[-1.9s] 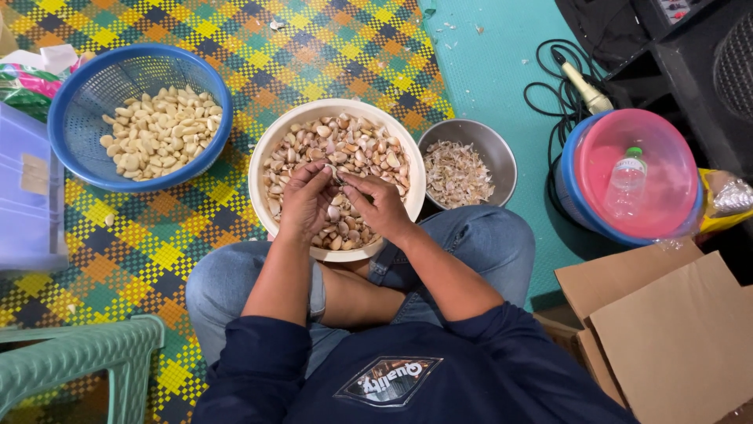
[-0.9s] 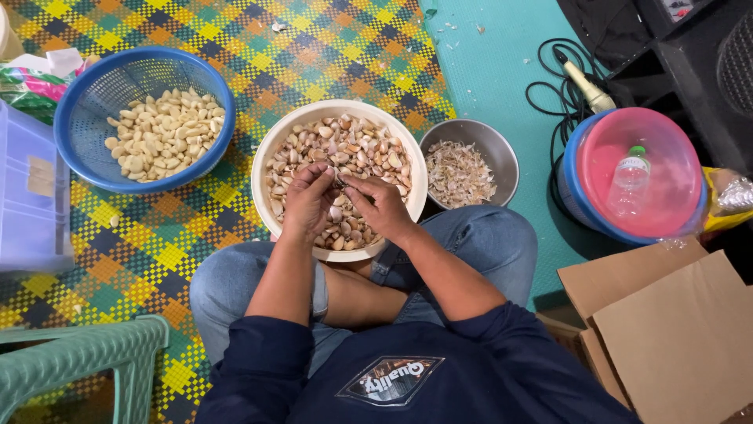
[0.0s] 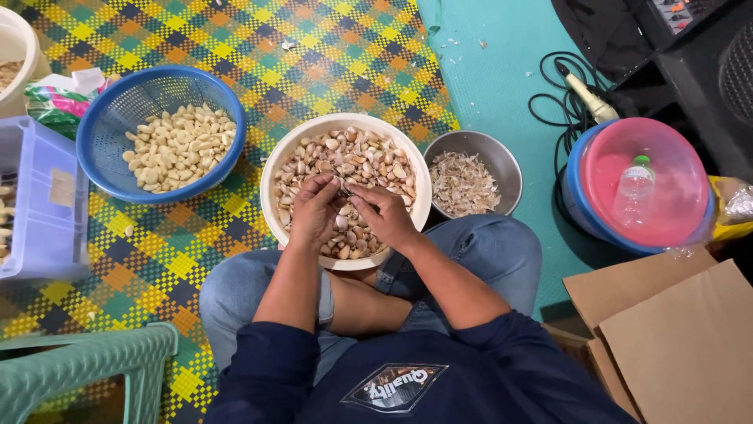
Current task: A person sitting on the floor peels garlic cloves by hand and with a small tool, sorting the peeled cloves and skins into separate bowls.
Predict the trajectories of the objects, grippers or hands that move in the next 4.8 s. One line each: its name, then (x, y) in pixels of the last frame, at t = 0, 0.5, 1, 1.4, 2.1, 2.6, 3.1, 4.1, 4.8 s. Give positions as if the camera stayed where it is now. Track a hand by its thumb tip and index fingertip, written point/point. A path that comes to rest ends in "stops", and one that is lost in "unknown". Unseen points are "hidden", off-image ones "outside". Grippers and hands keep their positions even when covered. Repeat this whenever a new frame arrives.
small knife with green and red handle: (349, 192) (352, 189) (351, 190) (351, 189) (349, 193) (346, 198) (347, 195) (380, 183) (378, 188)
left hand: (334, 180)/(330, 179) (333, 182)/(330, 178) (334, 182)/(331, 181) (334, 182)/(331, 181) (326, 179)/(326, 183) (327, 180)/(326, 184) (323, 180)/(322, 171) (348, 186)/(375, 170) (342, 185)/(374, 174)
right hand: (352, 200)/(347, 184) (353, 200)/(349, 182) (352, 201)/(347, 182) (353, 201)/(347, 181) (354, 203)/(347, 183) (349, 206)/(341, 187) (349, 207)/(342, 187) (369, 183)/(372, 159) (367, 186)/(370, 161)

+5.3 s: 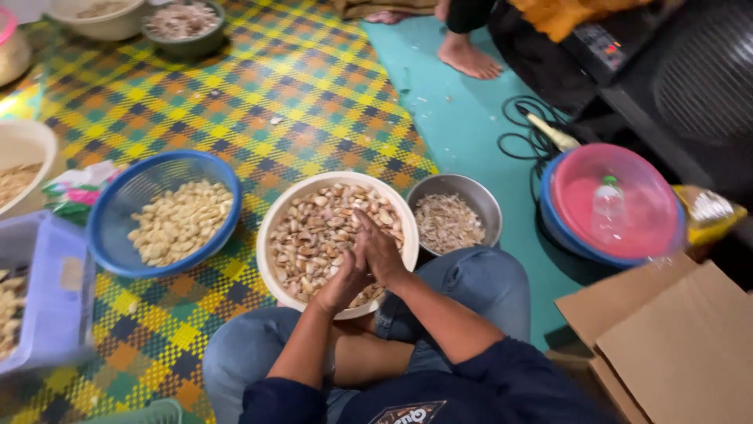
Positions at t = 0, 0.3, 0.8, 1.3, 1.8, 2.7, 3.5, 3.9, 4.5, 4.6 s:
small knife with green and red handle: (362, 239) (367, 237) (365, 235) (365, 237) (363, 244) (368, 223) (369, 221) (356, 232) (353, 245) (352, 241)
left hand: (353, 257)/(377, 242) (344, 247)/(373, 232) (345, 244)/(376, 237) (348, 243)/(371, 228) (336, 244)/(368, 234) (274, 235)/(261, 241) (334, 245)/(321, 237) (351, 261)/(354, 256) (322, 244)/(303, 239) (316, 247)/(293, 236)
right hand: (360, 235)/(353, 211) (349, 239)/(353, 211) (348, 239)/(357, 212) (348, 237)/(354, 213) (343, 239)/(351, 213) (351, 215)/(363, 192) (357, 211)/(364, 195) (344, 230)/(348, 209) (338, 241)/(344, 223) (338, 240)/(342, 222)

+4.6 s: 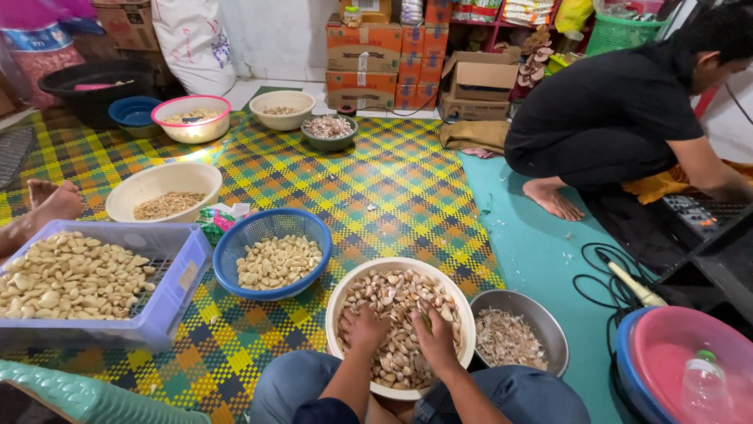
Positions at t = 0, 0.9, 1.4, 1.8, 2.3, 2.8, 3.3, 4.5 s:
left hand: (386, 320)/(367, 304) (379, 330)/(359, 309) (372, 332)/(368, 315) (374, 326)/(371, 311) (384, 319)/(379, 315) (385, 311)/(382, 312) (391, 315)/(377, 300) (402, 339)/(395, 334)

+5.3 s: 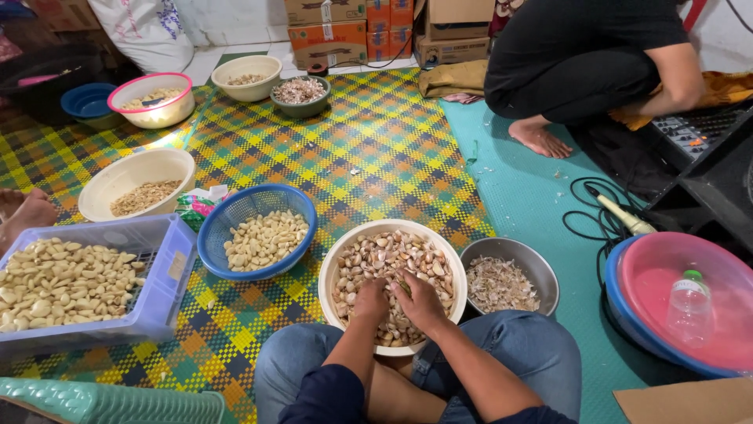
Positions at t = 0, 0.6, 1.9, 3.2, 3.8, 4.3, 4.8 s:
small knife with green and red handle: (404, 287) (404, 288) (414, 278) (420, 278) (393, 336) (401, 288) (435, 262)
left hand: (385, 291)/(387, 284) (394, 298)/(390, 292) (376, 276)/(373, 266) (366, 272)/(356, 261) (338, 263)/(333, 253) (345, 265)/(343, 260) (422, 301)/(423, 290)
right hand: (393, 284)/(397, 270) (393, 284)/(397, 270) (403, 275)/(406, 262) (406, 273)/(411, 259) (391, 343)/(388, 336) (398, 295)/(396, 280) (424, 262)/(427, 247)

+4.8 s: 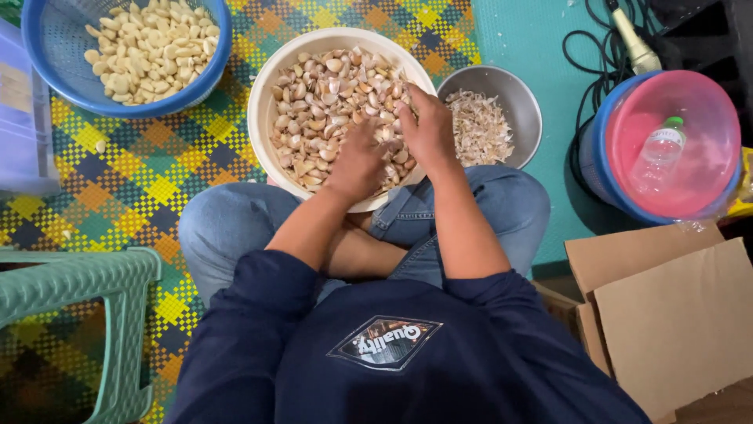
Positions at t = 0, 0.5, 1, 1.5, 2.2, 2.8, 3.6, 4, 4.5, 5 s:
small knife with green and red handle: (412, 108) (427, 102) (428, 96) (422, 102) (379, 128) (374, 128) (368, 128) (369, 130) (356, 128) (357, 134)
garlic clove: hidden hidden hidden hidden hidden hidden (333, 119) (347, 128) (341, 123) (340, 125)
left hand: (388, 156)/(390, 143) (396, 181)/(409, 165) (358, 129)/(363, 122) (315, 124)/(308, 97) (294, 113)/(278, 90) (301, 110)/(294, 95) (328, 124)/(329, 114) (344, 133)/(338, 118) (337, 130)/(332, 120) (337, 130)/(333, 120)
right hand: (398, 107)/(404, 85) (414, 98)/(419, 77) (416, 96)/(421, 75) (410, 101)/(414, 81) (374, 134)/(372, 121) (363, 172)/(368, 165) (345, 132)/(353, 129) (347, 125)/(353, 130) (354, 127)/(347, 134) (342, 135)/(339, 121)

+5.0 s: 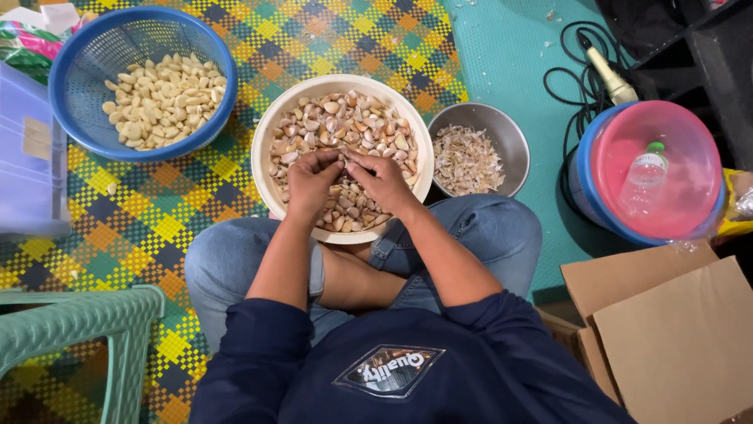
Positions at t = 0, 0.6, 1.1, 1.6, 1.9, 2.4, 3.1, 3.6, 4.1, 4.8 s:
small knife with green and red handle: (359, 165) (356, 161) (357, 160) (356, 162) (360, 163) (373, 188) (373, 189) (383, 185) (371, 168) (362, 168)
right hand: (346, 167)/(343, 154) (350, 163)/(346, 153) (350, 163)/(348, 153) (347, 164)/(344, 155) (353, 163)/(349, 154) (359, 160)/(355, 154) (356, 159)/(355, 150) (370, 149)/(370, 142) (351, 164)/(351, 150) (351, 173)/(348, 158)

